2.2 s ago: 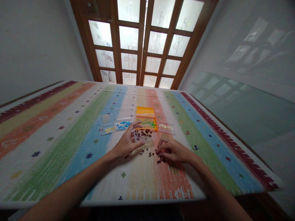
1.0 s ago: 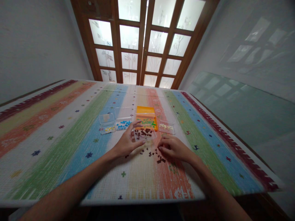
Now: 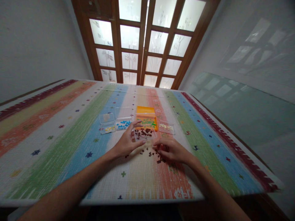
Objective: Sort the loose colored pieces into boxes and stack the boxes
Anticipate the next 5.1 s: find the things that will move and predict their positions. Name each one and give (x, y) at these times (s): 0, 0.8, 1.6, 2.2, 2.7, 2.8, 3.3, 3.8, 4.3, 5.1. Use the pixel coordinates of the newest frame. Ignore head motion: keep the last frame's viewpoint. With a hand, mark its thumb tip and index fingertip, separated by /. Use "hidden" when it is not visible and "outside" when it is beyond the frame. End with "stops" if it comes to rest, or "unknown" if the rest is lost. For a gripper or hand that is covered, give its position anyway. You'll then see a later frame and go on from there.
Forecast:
small brown piece: (154, 147) (156, 149) (158, 148) (158, 145) (144, 139) (143, 140) (144, 139) hidden hidden hidden
right hand: (159, 151)/(154, 149) (158, 152)/(156, 153) (161, 150)/(160, 149) (159, 146)/(159, 149) (146, 141)/(147, 142) (147, 141)/(147, 144) (148, 140)/(143, 142) (161, 140)/(158, 143) (160, 157)/(159, 158) (159, 154)/(160, 155)

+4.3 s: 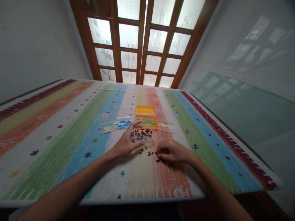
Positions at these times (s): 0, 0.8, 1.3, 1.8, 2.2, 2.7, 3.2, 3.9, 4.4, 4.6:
small brown piece: (156, 153) (157, 152) (155, 152) (153, 140) (148, 136) (148, 134) (148, 134) hidden hidden hidden
right hand: (159, 156)/(158, 157) (159, 154)/(159, 154) (159, 154)/(157, 156) (155, 142)/(154, 142) (152, 136)/(149, 138) (151, 134)/(149, 136) (151, 135)/(147, 136) (153, 137)/(148, 140) (149, 137)/(146, 138) (147, 138)/(147, 141)

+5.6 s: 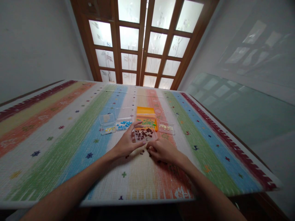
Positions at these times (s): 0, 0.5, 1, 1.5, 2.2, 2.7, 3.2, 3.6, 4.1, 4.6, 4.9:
small brown piece: (147, 148) (149, 137) (149, 136) hidden hidden hidden hidden hidden hidden hidden hidden
small brown piece: (143, 151) (143, 151) (143, 151) (143, 151) (143, 151) (149, 146) (151, 135) hidden hidden hidden hidden
right hand: (151, 149)/(148, 151) (152, 138)/(150, 140) (152, 137)/(148, 138) (155, 138)/(148, 139) (147, 153)/(145, 155) (153, 147)/(150, 148) (153, 137)/(150, 137) (157, 137)/(153, 139) (146, 157)/(144, 159) (145, 152)/(145, 155) (147, 154)/(146, 156)

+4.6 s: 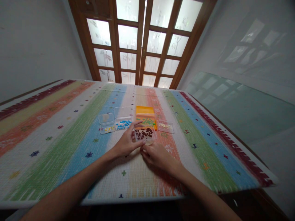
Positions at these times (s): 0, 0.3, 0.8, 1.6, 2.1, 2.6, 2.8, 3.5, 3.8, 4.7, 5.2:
small brown piece: (142, 150) (144, 151) (147, 134) hidden hidden hidden hidden hidden hidden hidden hidden
small brown piece: (153, 152) (153, 152) (153, 152) (153, 152) (153, 152) (153, 153) (154, 153) (144, 135) (141, 133) hidden hidden
right hand: (144, 151)/(144, 154) (146, 152)/(145, 155) (150, 134)/(148, 135) (156, 133)/(151, 133) (158, 146)/(156, 146) (156, 155)/(153, 156) (158, 155)/(154, 155) (148, 136)/(146, 136) (143, 133)/(141, 134) (160, 148)/(159, 147) (161, 151)/(159, 153)

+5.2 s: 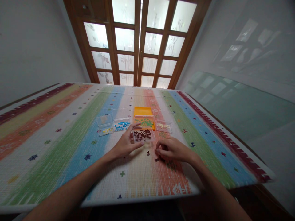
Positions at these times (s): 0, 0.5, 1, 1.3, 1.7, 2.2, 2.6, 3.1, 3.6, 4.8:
small brown piece: (157, 149) (148, 133) (145, 135) hidden hidden hidden hidden hidden hidden hidden
right hand: (160, 150)/(158, 153) (150, 135)/(150, 137) (147, 136)/(147, 136) (150, 135)/(148, 136) (152, 138)/(147, 139) (151, 137)/(143, 136) (152, 138)/(145, 137) (152, 139)/(149, 140) (154, 153)/(148, 156) (154, 154)/(151, 157)

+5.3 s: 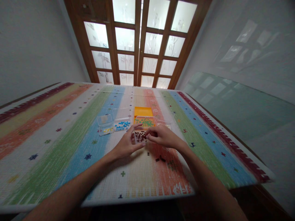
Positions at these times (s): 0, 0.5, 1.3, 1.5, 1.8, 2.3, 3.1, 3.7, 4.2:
small brown piece: (148, 154) (148, 154) (148, 154) (148, 154) (148, 154) (149, 154) (149, 154) (150, 155) (147, 135)
right hand: (148, 137)/(146, 139) (147, 136)/(144, 136) (153, 140)/(152, 142) (154, 144)/(153, 143) (153, 152)/(151, 154) (153, 153)/(150, 154) (154, 156)/(150, 155) (154, 158)/(152, 157) (150, 138)/(149, 137)

